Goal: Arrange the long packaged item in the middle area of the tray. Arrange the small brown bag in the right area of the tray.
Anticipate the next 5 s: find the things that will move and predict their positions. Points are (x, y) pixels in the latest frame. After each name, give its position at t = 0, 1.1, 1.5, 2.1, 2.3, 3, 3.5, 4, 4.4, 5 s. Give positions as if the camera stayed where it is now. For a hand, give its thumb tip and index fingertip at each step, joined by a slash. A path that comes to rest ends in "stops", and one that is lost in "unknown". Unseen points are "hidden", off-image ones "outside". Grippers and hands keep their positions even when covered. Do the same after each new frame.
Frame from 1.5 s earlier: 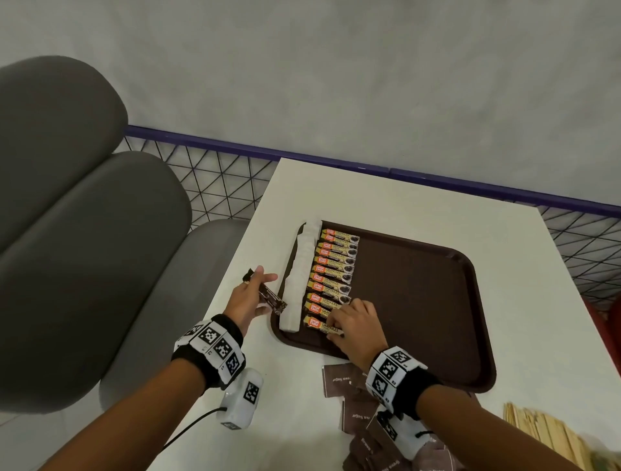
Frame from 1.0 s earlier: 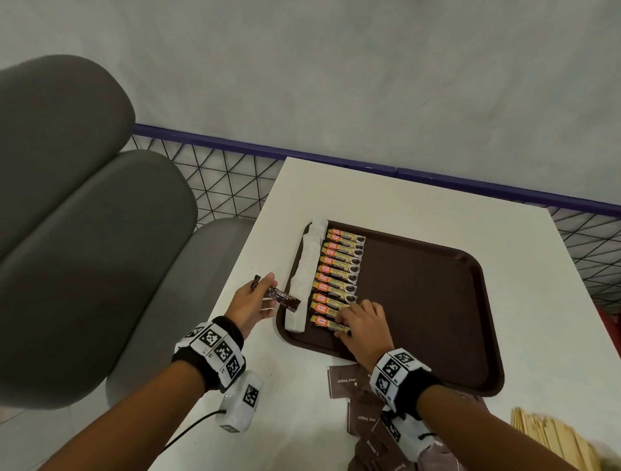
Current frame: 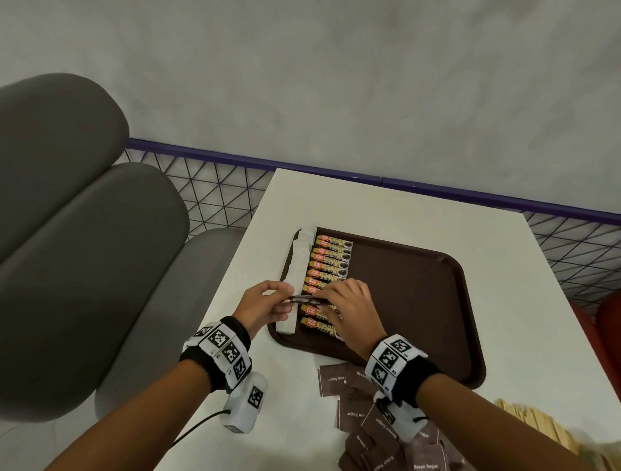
yellow coffee stick sachet: (307, 299) (318, 337) stops
handful of brown sugar packets: (344, 381) (344, 381) (344, 381) (344, 381) (344, 381) (374, 383) (369, 383) (363, 382) (383, 375) (369, 335)
pile of brown sugar packets: (380, 437) (380, 437) (380, 437) (380, 437) (380, 437) (387, 451) (374, 450) (389, 456) (398, 450) (398, 450)
left hand: (291, 286)/(291, 288) (274, 296)/(276, 294) (282, 300)/(283, 298) (313, 368)/(322, 367) (317, 375)/(320, 361) (367, 386)/(354, 371) (360, 409)/(354, 375) (365, 409)/(358, 380) (361, 410)/(356, 375) (367, 313)/(368, 316)
right hand: (319, 303)/(314, 296) (322, 339)/(324, 326) (331, 331)/(328, 325) (417, 359)/(407, 352) (443, 386)/(439, 395) (429, 402)/(426, 395) (384, 405)/(419, 385) (392, 411)/(394, 380) (414, 387)/(426, 367) (397, 339)/(408, 322)

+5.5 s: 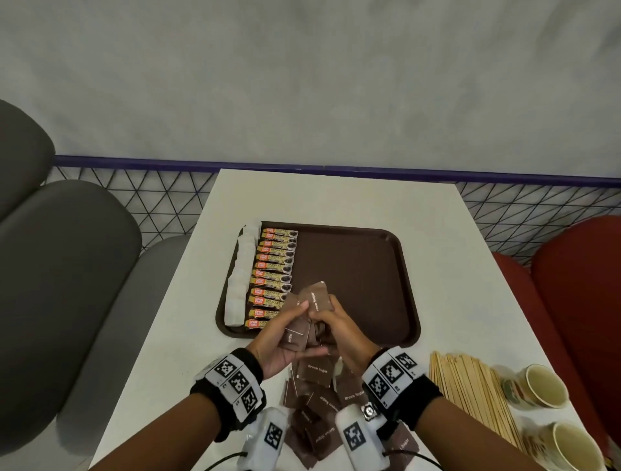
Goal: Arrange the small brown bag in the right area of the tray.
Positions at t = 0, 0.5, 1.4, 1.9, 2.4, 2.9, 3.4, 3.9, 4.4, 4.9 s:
handful of brown sugar packets: (307, 317) (295, 314) (231, 284) (232, 286) (246, 280) (257, 278) (249, 280) (234, 286) (237, 286) (248, 279)
brown sugar packet: hidden hidden hidden hidden hidden (279, 260) (311, 237) (307, 238) (307, 235) (308, 231)
left hand: (309, 307)/(322, 308) (302, 303)/(306, 294) (242, 259)/(241, 254) (241, 273)/(243, 257) (257, 269)/(257, 258) (271, 266)/(270, 253) (259, 266)/(254, 251) (244, 272)/(240, 256) (247, 274)/(245, 254) (257, 266)/(254, 251)
right hand: (307, 309)/(305, 294) (306, 299)/(300, 283) (317, 230)/(319, 229) (317, 232)/(321, 231) (288, 235)/(290, 232) (279, 252)/(284, 256) (315, 241)/(307, 232) (321, 238)/(314, 231) (318, 234)/(314, 225) (285, 242)/(289, 241)

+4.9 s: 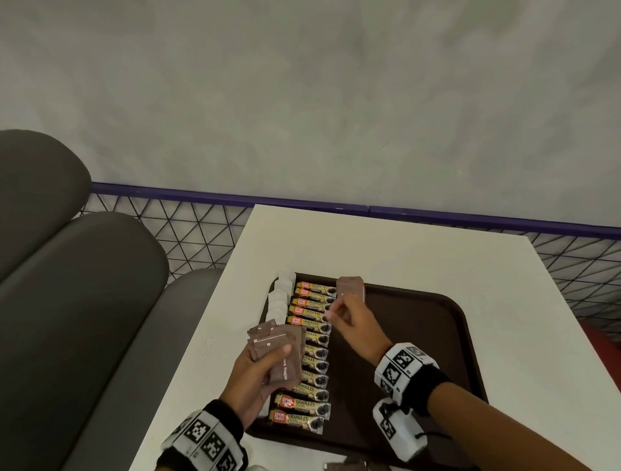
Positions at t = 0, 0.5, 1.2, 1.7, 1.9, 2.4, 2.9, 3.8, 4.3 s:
handful of brown sugar packets: (277, 353) (285, 353) (266, 353) (266, 349) (266, 348) (280, 349) (283, 357) (259, 358) (265, 358)
brown sugar packet: hidden (308, 347) (352, 303) stops
brown sugar packet: hidden hidden hidden hidden hidden hidden (311, 340) (350, 311) (348, 310)
left hand: (291, 352)/(287, 326) (294, 345)/(298, 330) (276, 353)/(276, 332) (276, 352)/(278, 328) (280, 353)/(278, 329) (293, 350)/(289, 327) (293, 355)/(296, 336) (266, 357)/(266, 338) (271, 359)/(270, 336)
right hand: (325, 313)/(329, 312) (307, 353)/(318, 340) (362, 305)/(359, 295) (361, 305)/(357, 296) (356, 299)/(364, 287) (307, 338)/(318, 323) (312, 349)/(326, 341) (369, 315)/(363, 301) (359, 310)/(366, 294)

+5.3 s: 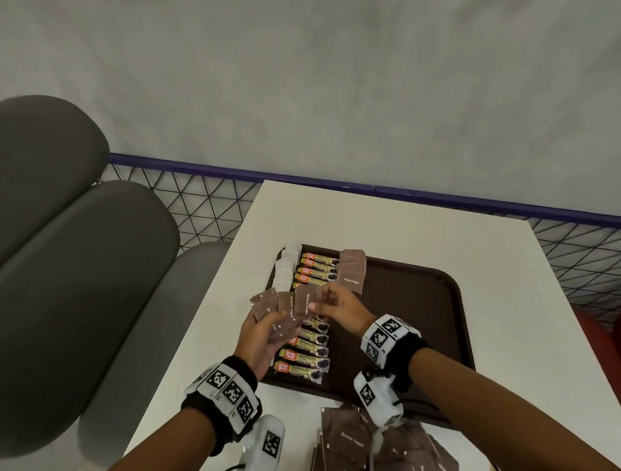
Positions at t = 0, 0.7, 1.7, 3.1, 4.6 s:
handful of brown sugar packets: (275, 313) (268, 314) (279, 315) (275, 320) (289, 318)
brown sugar packet: (308, 300) (349, 288) hidden hidden hidden
brown sugar packet: hidden hidden (303, 310) (349, 294) hidden
right hand: (309, 306)/(318, 301) (356, 290)/(358, 283) (339, 277)/(342, 279) (351, 299)/(362, 294) (334, 299)/(339, 298)

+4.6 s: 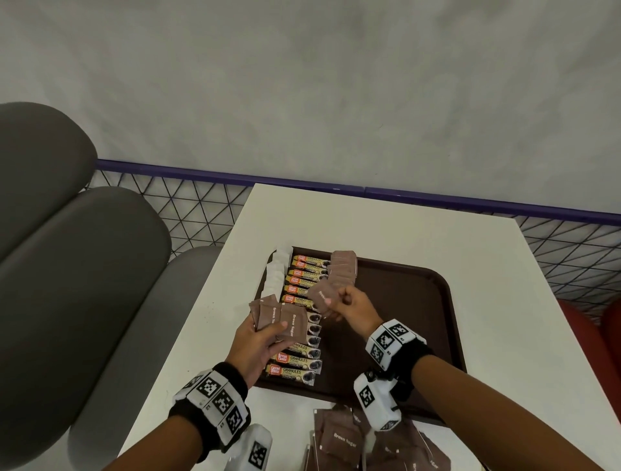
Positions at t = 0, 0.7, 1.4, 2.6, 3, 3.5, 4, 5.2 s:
handful of brown sugar packets: (279, 320) (262, 321) (270, 316) (253, 320) (255, 321) (264, 323) stops
brown sugar packet: (324, 296) (337, 300) hidden hidden hidden hidden hidden hidden
brown sugar packet: hidden hidden (286, 318) (337, 312) (335, 310) hidden hidden hidden
brown sugar packet: hidden hidden hidden hidden hidden (281, 323) (315, 307) (336, 310)
left hand: (287, 323)/(282, 301) (268, 323)/(266, 304) (276, 318)/(270, 296) (262, 322)/(261, 308) (262, 323)/(263, 309) (275, 325)/(273, 308) (278, 329)/(282, 314) (270, 323)/(277, 309)
right hand: (325, 300)/(330, 299) (348, 300)/(348, 295) (308, 300)/(312, 307) (349, 313)/(347, 308) (342, 312)/(349, 300) (300, 311)/(308, 315) (316, 308)/(319, 304) (346, 310)/(347, 298)

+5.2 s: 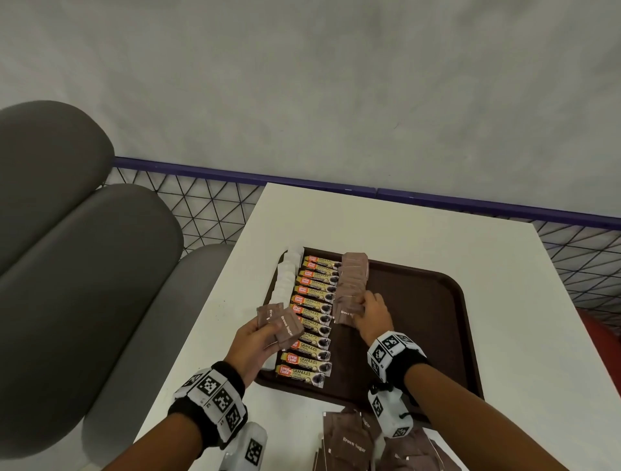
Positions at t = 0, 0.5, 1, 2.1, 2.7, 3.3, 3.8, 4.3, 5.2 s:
pile of brown sugar packets: (374, 447) (374, 447) (374, 447) (374, 447) (374, 447) (374, 447) (374, 447) (374, 447) outside
brown sugar packet: hidden (297, 319) (333, 314) (347, 321) hidden hidden hidden hidden hidden
brown sugar packet: hidden hidden (280, 328) (286, 319) (304, 312) (346, 322) (346, 330) stops
left hand: (281, 323)/(288, 310) (292, 321)/(291, 304) (285, 323)/(291, 315) (281, 315)/(286, 308) (295, 314)/(296, 308) (288, 318)/(286, 310) (287, 325)/(287, 319) (309, 403)/(317, 396) outside/(330, 417)
right hand: (357, 312)/(358, 300) (307, 324)/(312, 323) (338, 314)/(340, 310) (352, 316)/(364, 310) (313, 316)/(317, 312) (352, 326)/(357, 327) (354, 333)/(362, 335) (371, 357)/(376, 352) outside/(356, 416)

